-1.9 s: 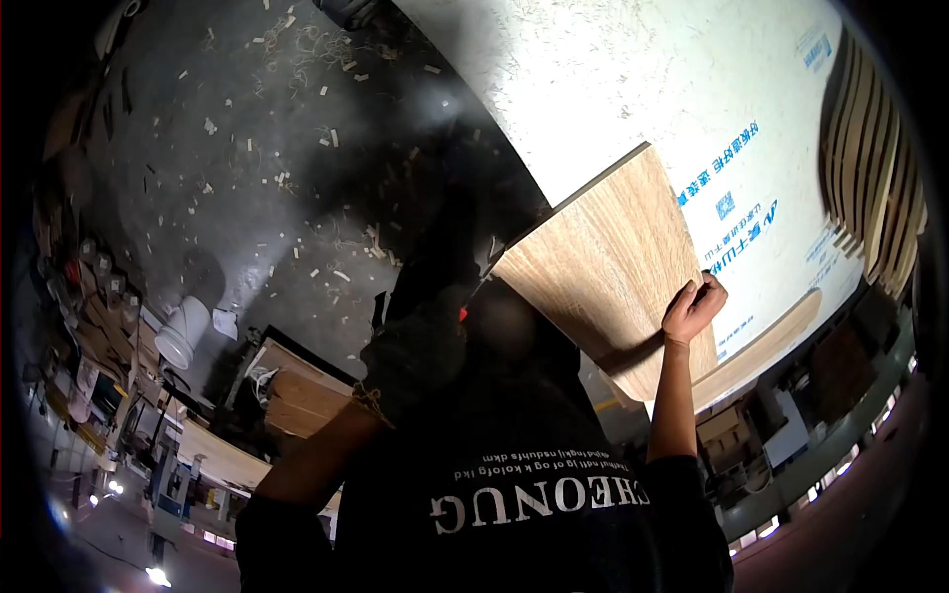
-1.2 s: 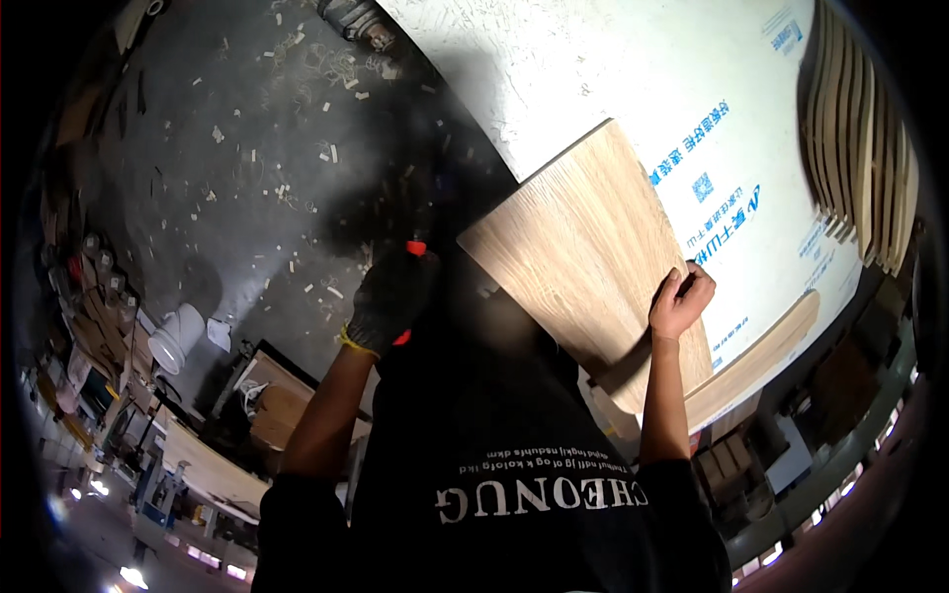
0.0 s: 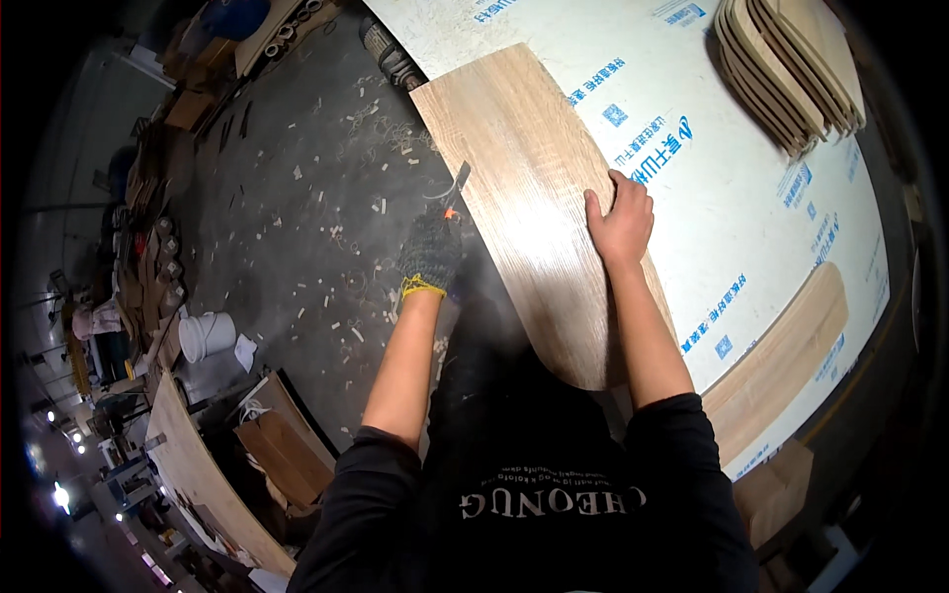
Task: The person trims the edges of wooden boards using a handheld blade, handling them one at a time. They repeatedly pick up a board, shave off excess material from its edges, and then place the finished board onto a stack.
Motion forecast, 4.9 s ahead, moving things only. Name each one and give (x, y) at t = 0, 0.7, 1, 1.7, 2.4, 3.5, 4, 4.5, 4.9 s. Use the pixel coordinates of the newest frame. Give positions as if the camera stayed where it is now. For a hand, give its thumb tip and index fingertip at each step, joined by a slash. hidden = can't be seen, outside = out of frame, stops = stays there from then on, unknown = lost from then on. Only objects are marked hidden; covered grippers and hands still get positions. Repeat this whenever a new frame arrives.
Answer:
orange and black utility knife: (449, 211) (419, 156) (409, 140) (396, 192) (431, 162) (418, 133) (439, 192) (468, 274) (498, 359)
left hand: (453, 214)/(439, 211) (423, 157)/(411, 157) (413, 142)/(399, 137) (404, 193)/(397, 184) (432, 157)/(424, 163) (430, 126)/(425, 120) (442, 186)/(446, 170) (425, 140)/(430, 124) (510, 329)/(521, 307)
right hand: (591, 196)/(615, 173) (592, 199)/(615, 176) (594, 200)/(616, 177) (602, 201)/(622, 178) (615, 207)/(632, 185) (610, 207)/(627, 183) (607, 208)/(634, 192) (586, 203)/(608, 187) (597, 193)/(619, 173)

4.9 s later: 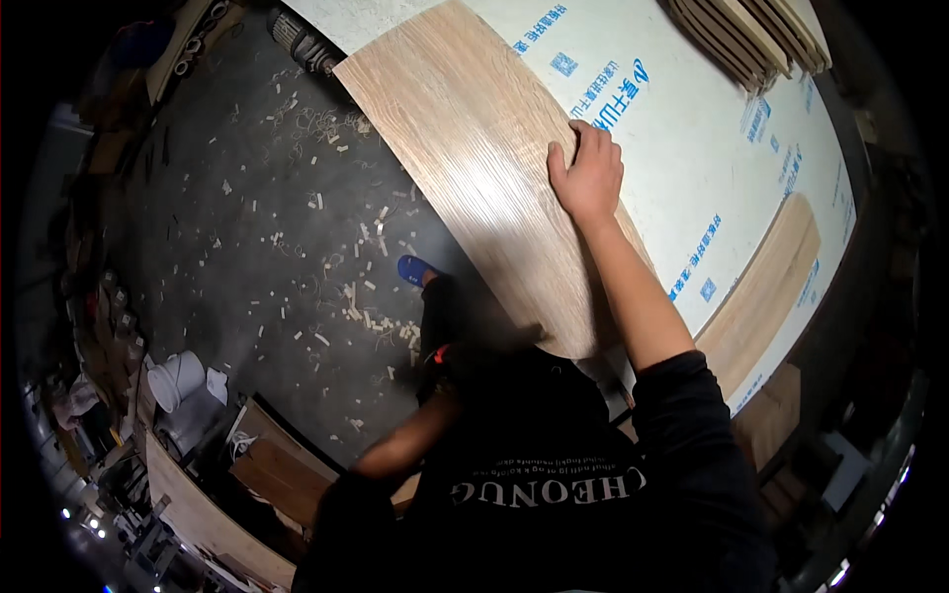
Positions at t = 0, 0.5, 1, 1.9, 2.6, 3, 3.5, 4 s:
wooden board with a rounded corner: (486, 172) (508, 185) (502, 175) (515, 131) (509, 119) (478, 108) (448, 101) (464, 89)
orange and black utility knife: (482, 347) (450, 270) hidden hidden (398, 224) (373, 217) (452, 270) (530, 324)
left hand: (489, 312)/(496, 286) (456, 250)/(445, 235) (345, 102)/(339, 76) (427, 168)/(453, 141) (421, 239)/(440, 206) (380, 228)/(372, 193) (417, 292)/(406, 294) (527, 298)/(523, 287)
right hand: (558, 149)/(579, 125) (600, 215)/(616, 183) (603, 226)/(616, 194) (559, 213)/(572, 172) (535, 188)/(552, 140) (490, 164)/(497, 110) (458, 152)/(461, 100) (468, 133)/(475, 84)

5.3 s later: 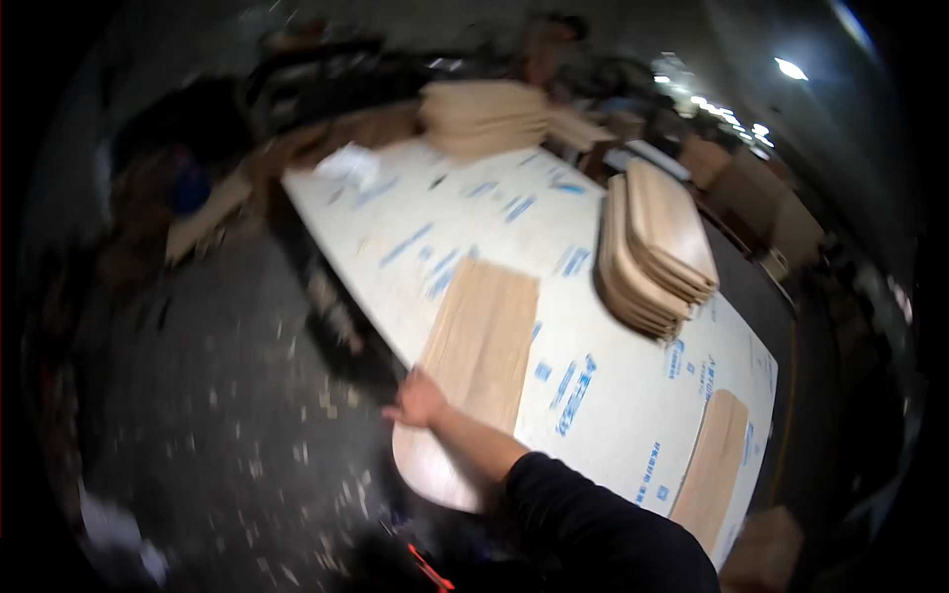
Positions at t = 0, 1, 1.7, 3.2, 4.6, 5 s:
wooden board with a rounded corner: (472, 378) (502, 405) (528, 402) (493, 392) (488, 382) (482, 408)
orange and black utility knife: (424, 563) (307, 338) hidden (387, 500) (420, 393) (416, 452)
left hand: (408, 529)/(396, 519) (360, 327)/(365, 318) (403, 432)/(413, 418) (386, 511)/(373, 496) (418, 406)/(410, 390) (417, 461)/(406, 440)
right hand: (383, 422)/(399, 405) (564, 466)/(557, 437) (542, 525)/(534, 526) (424, 457)/(396, 459) (416, 489)/(398, 488) (516, 448)/(538, 430)

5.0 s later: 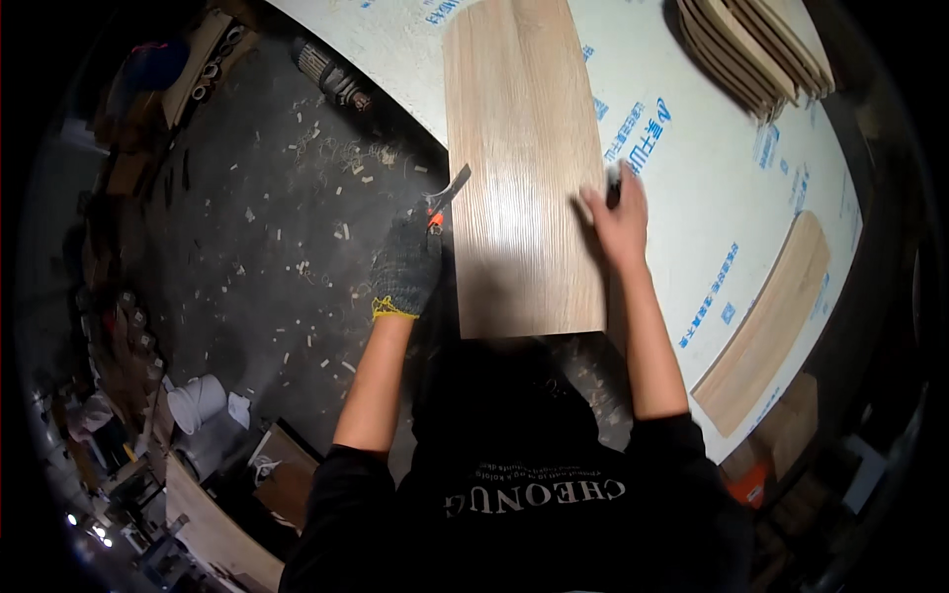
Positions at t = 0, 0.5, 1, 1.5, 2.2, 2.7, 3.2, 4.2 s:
wooden board with a rounded corner: (522, 156) (475, 167) (479, 161) (485, 155) (523, 187) (558, 232) (544, 229) (541, 225)
orange and black utility knife: (436, 218) (400, 246) (392, 192) (395, 107) (484, 248) (424, 252) (419, 248) (385, 176)
left hand: (437, 230)/(424, 203) (402, 257)/(384, 238) (391, 201)/(377, 184) (393, 109)/(380, 99) (489, 262)/(458, 242) (425, 266)/(405, 268) (427, 255)/(402, 245) (379, 185)/(368, 172)
right hand: (566, 212)/(597, 191) (490, 192)/(547, 144) (494, 192)/(549, 145) (499, 194)/(552, 147) (560, 215)/(589, 165) (505, 157)/(545, 121) (502, 156)/(542, 123) (501, 160)/(544, 129)

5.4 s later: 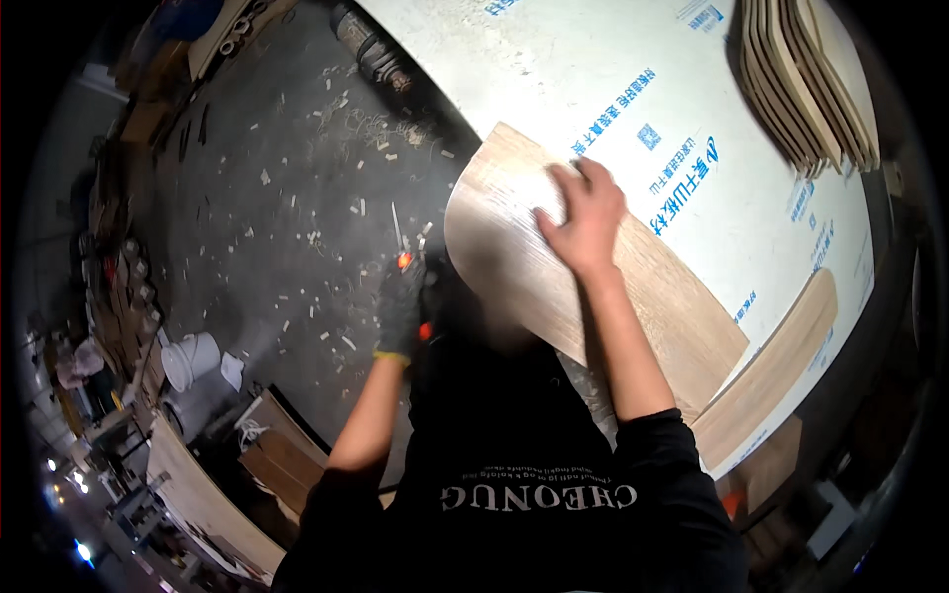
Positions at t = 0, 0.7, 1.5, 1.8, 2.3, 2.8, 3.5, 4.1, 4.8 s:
orange and black utility knife: (405, 259) (440, 229) (446, 190) (448, 193) (445, 200) (449, 195) (451, 190) (454, 173) (483, 139)
left hand: (428, 274)/(423, 263) (439, 232)/(434, 206) (448, 199)/(440, 180) (452, 199)/(443, 179) (449, 201)/(439, 183) (453, 197)/(443, 180) (454, 193)/(442, 176) (457, 177)/(445, 163) (485, 140)/(476, 124)
right hand: (528, 219)/(545, 177) (511, 180)/(547, 139) (508, 174)/(544, 138) stops

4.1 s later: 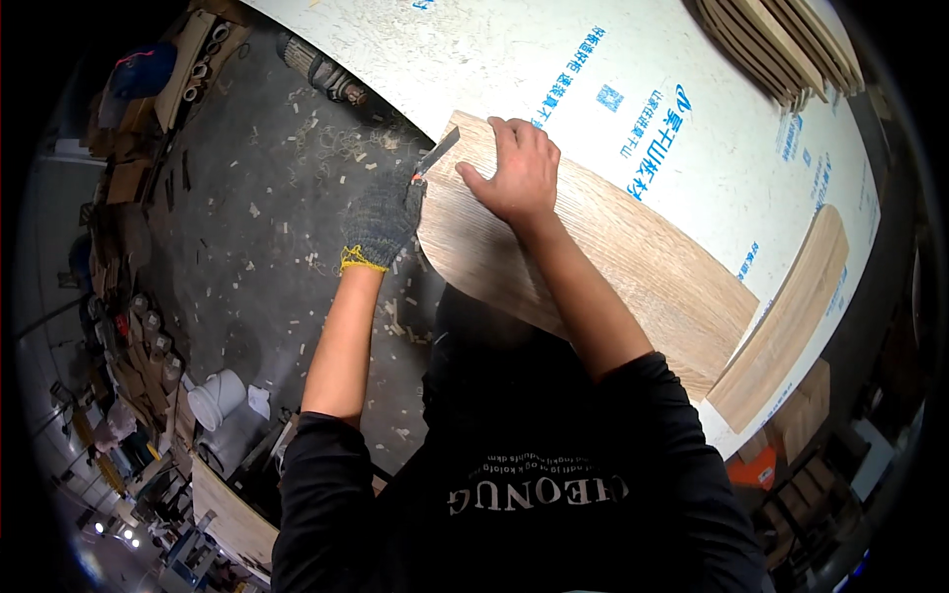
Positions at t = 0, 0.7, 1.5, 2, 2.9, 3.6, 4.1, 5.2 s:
wooden board with a rounded corner: (586, 251) (589, 249) (600, 248) (601, 247) (595, 245) (595, 244) (597, 240) (601, 228)
orange and black utility knife: (417, 176) (438, 136) (402, 258) (406, 222) (414, 185) (398, 173) (400, 232) (498, 341)
left hand: (419, 180)/(406, 168) (439, 137)/(429, 123) (408, 258)/(405, 249) (426, 216)/(418, 215) (434, 179)/(451, 157) (435, 163)/(457, 139) (433, 251)/(437, 206) (498, 325)/(489, 318)
right hand: (467, 166)/(498, 121) (468, 165)/(499, 119) (515, 177)/(527, 155) (538, 180)/(550, 167) (539, 177)/(557, 168) (536, 171)/(555, 163) (520, 211)/(536, 160) (543, 224)/(543, 157)

